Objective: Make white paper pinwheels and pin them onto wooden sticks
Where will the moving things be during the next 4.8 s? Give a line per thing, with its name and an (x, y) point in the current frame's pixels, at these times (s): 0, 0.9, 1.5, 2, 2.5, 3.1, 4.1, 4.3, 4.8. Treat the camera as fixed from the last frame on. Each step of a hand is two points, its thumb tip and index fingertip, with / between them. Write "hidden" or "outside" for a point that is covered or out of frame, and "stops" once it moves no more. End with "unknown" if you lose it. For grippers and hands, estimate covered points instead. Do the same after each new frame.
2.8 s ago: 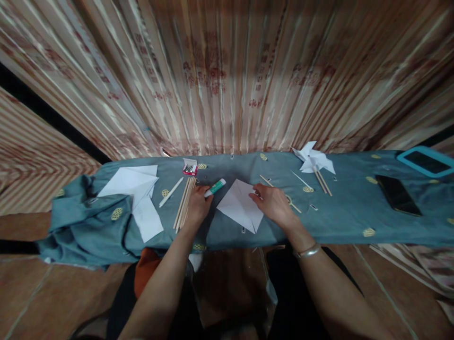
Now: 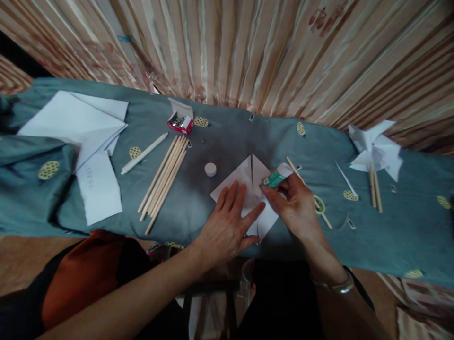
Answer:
green and white glue stick: (276, 178) (265, 178) (263, 182) (274, 183) (272, 179) (270, 177) (265, 181) (263, 181) (261, 179)
right hand: (262, 188)/(269, 180) (254, 190)/(261, 185) (255, 196)/(256, 182) (262, 194)/(266, 179) (260, 191)/(265, 179) (259, 190)/(265, 183) (255, 196)/(257, 185) (254, 196)/(256, 185) (251, 193)/(255, 183)

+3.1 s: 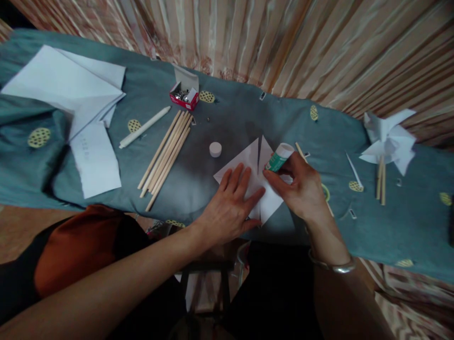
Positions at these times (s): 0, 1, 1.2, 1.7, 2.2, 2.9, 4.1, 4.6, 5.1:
green and white glue stick: (278, 160) (272, 163) (271, 164) (269, 162) (275, 157) (292, 157) (286, 157) (275, 156) (274, 156)
white glue stick cap: (215, 149) (215, 149) (215, 149) (215, 149) (215, 149) (215, 149) (221, 141) (241, 153) (241, 154)
left hand: (260, 223)/(264, 190) (258, 224)/(263, 190) (258, 224)/(264, 190) (258, 224)/(264, 189) (258, 223)/(264, 189) (259, 224)/(264, 191) (228, 147)/(225, 135) (248, 158)/(242, 146) (247, 160)/(241, 148)
right hand: (265, 173)/(272, 167) (261, 179)/(263, 168) (259, 179)/(262, 168) (256, 175)/(261, 166) (260, 169)/(267, 165) (280, 165)/(284, 162) (288, 159)/(284, 152) (276, 160)/(280, 151) (275, 160)/(279, 152)

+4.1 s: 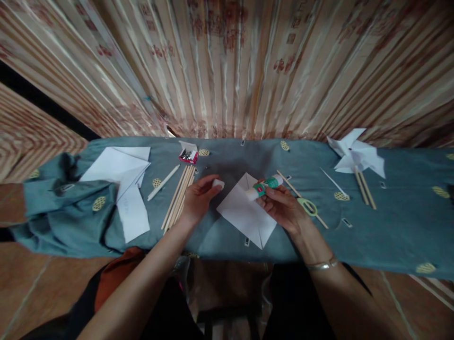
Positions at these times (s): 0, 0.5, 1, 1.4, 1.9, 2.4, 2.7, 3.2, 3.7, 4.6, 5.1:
green and white glue stick: (266, 186) (259, 187) (258, 187) (258, 188) (245, 195) (218, 187) stops
white glue stick cap: (218, 184) (230, 191) (231, 192) (231, 192) (223, 198) (209, 195) (203, 194) stops
left hand: (223, 187)/(220, 179) (236, 194)/(231, 186) (235, 195)/(231, 187) (237, 197)/(231, 187) (237, 202)/(233, 192) (219, 203)/(219, 188) (247, 240)/(252, 231) (246, 232)/(251, 228) (249, 230)/(255, 219) (247, 222)/(254, 220) (247, 221)/(254, 220)
right hand: (264, 189)/(262, 184) (257, 191)/(260, 183) (255, 191)/(259, 184) (253, 193)/(257, 185) (242, 201)/(244, 191) (271, 205)/(265, 201) (273, 222)/(260, 220) (270, 231)/(258, 225) (258, 219)/(256, 221) (263, 214)/(256, 212) (265, 215)/(252, 209)

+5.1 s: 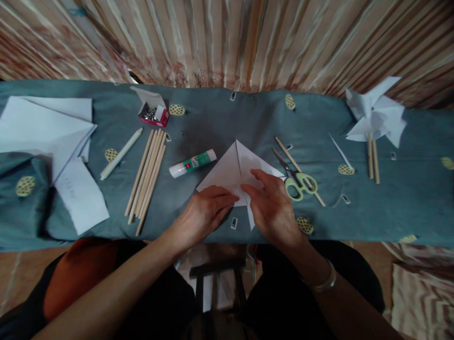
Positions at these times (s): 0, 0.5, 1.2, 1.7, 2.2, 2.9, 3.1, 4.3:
slit white paper square: (240, 179) (241, 180) (244, 192) (240, 202) (240, 204) (240, 210) (242, 208) (248, 202)
left hand: (232, 204)/(240, 201) (234, 207)/(240, 200) (230, 207)/(234, 204) (219, 208)/(229, 202) (239, 230)/(242, 225) (234, 238)/(240, 231) (238, 244)/(251, 232) (240, 238)/(248, 230)
right hand: (255, 195)/(239, 189) (251, 196)/(236, 189) (270, 179)/(265, 162) (273, 195)/(266, 190) (272, 198)/(265, 194) (255, 221)/(253, 223) (256, 217)/(255, 220) (256, 211)/(254, 216)

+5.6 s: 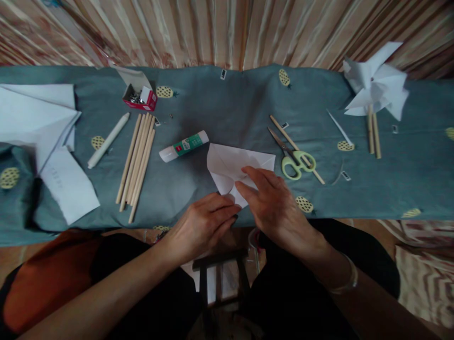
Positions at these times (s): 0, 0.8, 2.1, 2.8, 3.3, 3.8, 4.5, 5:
slit white paper square: (239, 177) (236, 179) (234, 189) stops
left hand: (235, 218)/(244, 212) (218, 211)/(228, 204) (223, 227)/(227, 224) (225, 225)/(228, 223) (228, 225)/(236, 214) stops
right hand: (251, 194)/(234, 189) (269, 169)/(257, 151) (255, 212)/(249, 212) (249, 199)/(247, 204) (248, 196)/(245, 202) (248, 195)/(244, 198) (248, 197)/(235, 194) (248, 197)/(234, 193)

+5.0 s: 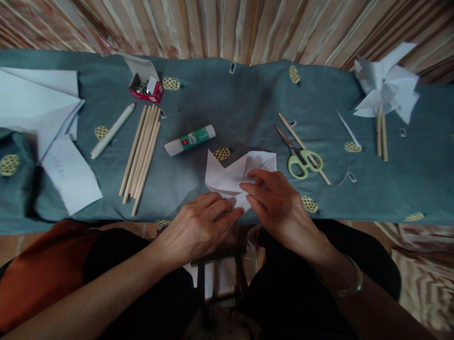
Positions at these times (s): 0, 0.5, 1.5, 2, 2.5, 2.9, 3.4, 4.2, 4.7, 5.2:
left hand: (232, 223)/(243, 211) (232, 222)/(243, 212) (236, 224)/(241, 213) (237, 224)/(242, 214) (235, 224)/(242, 196) (235, 225)/(241, 196) (236, 225)/(240, 196) (236, 226)/(240, 197) (239, 223)/(245, 195) (239, 223)/(246, 194)
right hand: (253, 193)/(239, 189) (251, 196)/(237, 190) (262, 194)/(245, 186) (245, 189)/(241, 193) (244, 186)/(244, 190) (245, 187)/(246, 187) (254, 187)/(244, 187) (252, 192)/(234, 189) (256, 193)/(237, 188) (256, 190)/(237, 187)

